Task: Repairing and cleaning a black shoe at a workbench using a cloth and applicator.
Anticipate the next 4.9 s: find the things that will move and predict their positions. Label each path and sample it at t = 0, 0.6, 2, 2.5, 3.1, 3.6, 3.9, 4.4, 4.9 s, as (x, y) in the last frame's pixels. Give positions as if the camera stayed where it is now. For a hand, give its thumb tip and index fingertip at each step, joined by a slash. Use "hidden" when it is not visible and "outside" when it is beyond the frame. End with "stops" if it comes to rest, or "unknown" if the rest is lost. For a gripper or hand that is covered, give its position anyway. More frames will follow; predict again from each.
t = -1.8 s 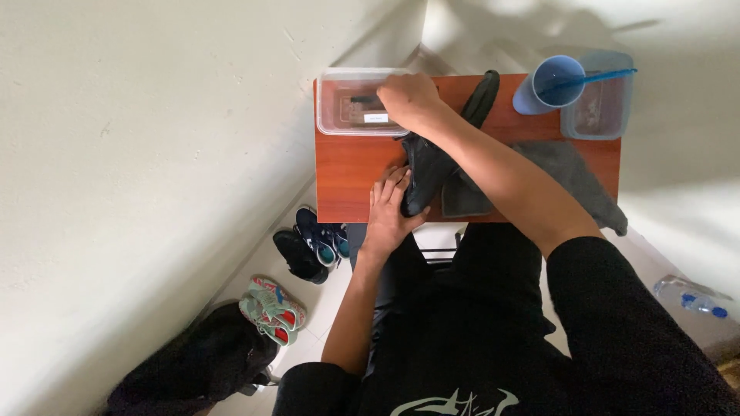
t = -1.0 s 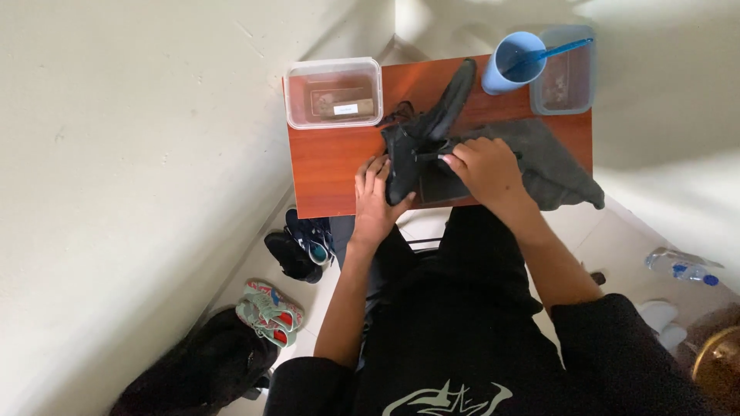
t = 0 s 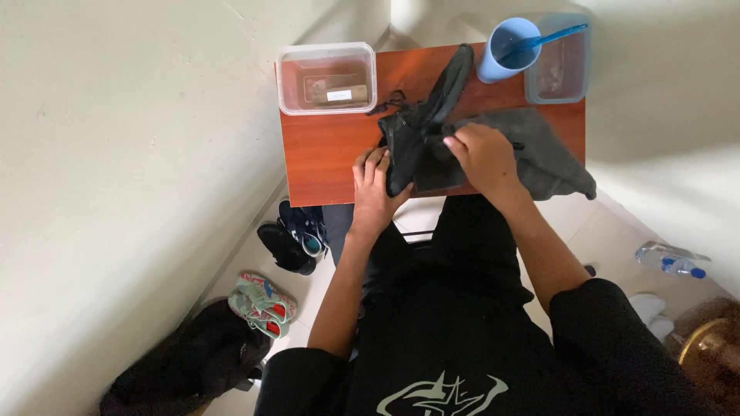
black toothbrush applicator: (444, 138) (448, 134) (427, 168) (424, 173) (429, 164) (429, 156) (437, 140) (422, 182) (436, 131)
right hand: (445, 140)/(462, 153) (450, 134)/(470, 156) (429, 163)/(451, 183) (429, 171)/(450, 188) (432, 165)/(453, 184) (431, 160)/(450, 177) (437, 148)/(458, 163) (424, 180)/(446, 194) (437, 133)/(457, 154)

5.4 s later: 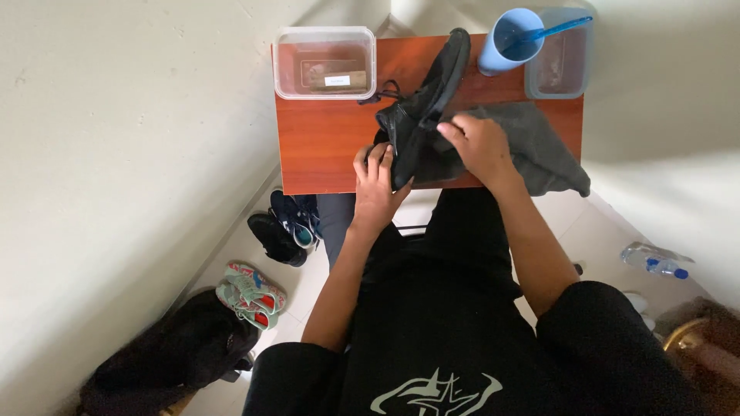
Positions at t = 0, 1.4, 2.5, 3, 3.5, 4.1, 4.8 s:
black toothbrush applicator: (438, 125) (419, 157) (439, 129) (417, 173) (421, 158) (441, 126) (443, 139)
right hand: (440, 125)/(465, 144) (422, 157)/(444, 168) (438, 133)/(456, 145) (420, 171)/(438, 180) (423, 160)/(443, 172) (441, 127)/(460, 137) (444, 137)/(455, 150)

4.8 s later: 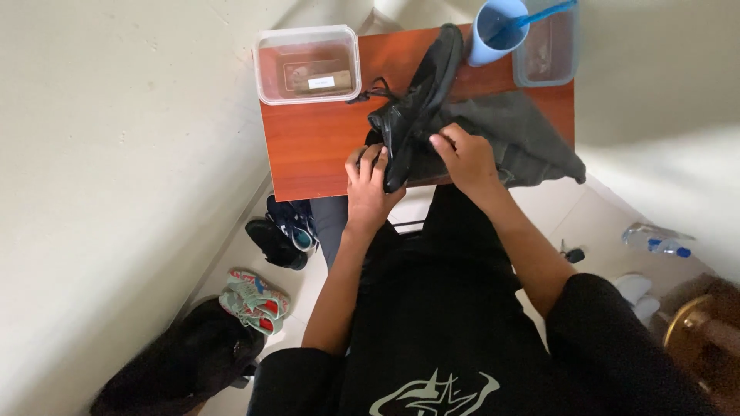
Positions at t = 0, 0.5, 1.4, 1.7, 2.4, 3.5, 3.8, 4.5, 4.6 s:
black toothbrush applicator: (431, 136) (410, 173) (406, 176) (433, 128) (409, 167) (434, 126) (424, 149) (440, 123) (435, 130)
right hand: (431, 135)/(444, 146) (409, 168)/(425, 179) (406, 173)/(427, 182) (436, 130)/(449, 138) (411, 167)/(431, 171) (435, 122)/(453, 142) (424, 153)/(443, 164) (441, 120)/(447, 131) (435, 131)/(443, 138)

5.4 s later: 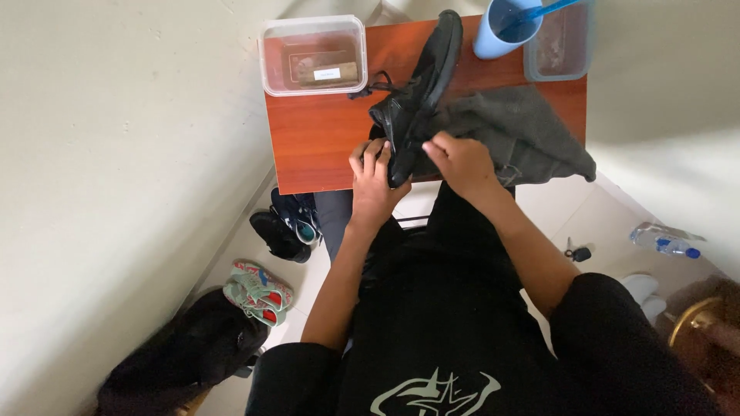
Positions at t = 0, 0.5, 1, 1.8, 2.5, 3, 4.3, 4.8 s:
black toothbrush applicator: (424, 143) (425, 142) (421, 163) (429, 138) (426, 138) (430, 139) (423, 146) (443, 127)
right hand: (422, 148)/(441, 156) (425, 143)/(449, 151) (423, 162)/(441, 178) (429, 143)/(450, 155) (425, 139)/(447, 155) (426, 138)/(451, 144) (417, 145)/(440, 147) (441, 126)/(460, 135)

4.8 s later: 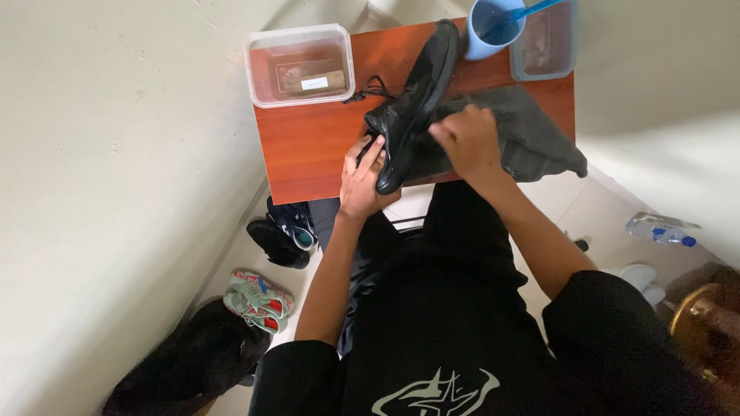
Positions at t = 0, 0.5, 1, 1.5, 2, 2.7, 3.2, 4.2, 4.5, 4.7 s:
black toothbrush applicator: (431, 129) (425, 144) (396, 168) (399, 154) (419, 136) (412, 155) (419, 142) (401, 145) (421, 126) (435, 112)
right hand: (429, 129)/(448, 137) (420, 144)/(442, 152) (394, 168)/(417, 169) (397, 150)/(420, 155) (418, 138)/(438, 148) (413, 157)/(432, 165) (418, 141)/(438, 161) (402, 142)/(423, 147) (383, 167)/(401, 165) (403, 135)/(422, 129)

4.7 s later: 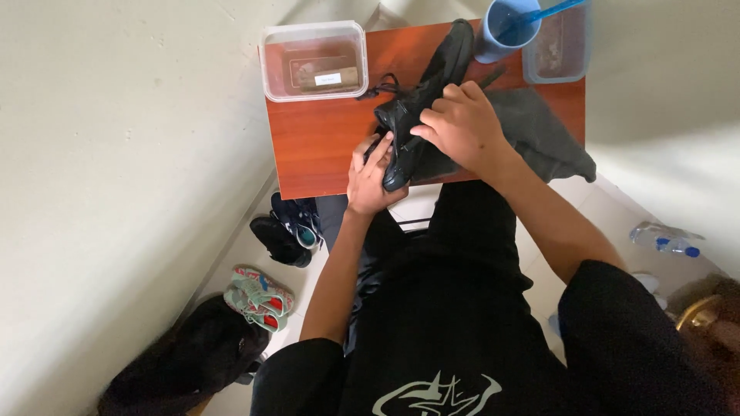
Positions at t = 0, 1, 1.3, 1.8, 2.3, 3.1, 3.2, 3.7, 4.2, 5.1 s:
black shoe: (423, 99) (422, 102) (423, 103) (424, 104) (423, 103) (401, 105) (399, 106) (393, 112) stops
black toothbrush applicator: (449, 110) (433, 121) (415, 161) (421, 163) (421, 152) (422, 113) (416, 107) (359, 58) (354, 67) (367, 62)
dark gray cloth: (523, 134) (523, 134) (523, 134) (523, 134) (523, 134) (523, 134) (523, 134) (523, 134) (523, 134) (507, 137)
left hand: (409, 178)/(395, 149) (409, 177)/(395, 146) (408, 176)/(395, 149) (408, 177)/(395, 147) (407, 178)/(394, 146) (397, 177)/(371, 137) (393, 174)/(368, 135) (353, 123)/(336, 96) (359, 119)/(345, 95) (428, 187)/(432, 168)
right hand: (416, 131)/(435, 126) (432, 119)/(453, 127) (411, 158)/(434, 161) (418, 163)/(441, 167) (419, 152)/(440, 159) (431, 125)/(419, 110) (424, 117)/(411, 101) (381, 61)/(365, 57) (366, 63)/(355, 52) (436, 181)/(429, 161)

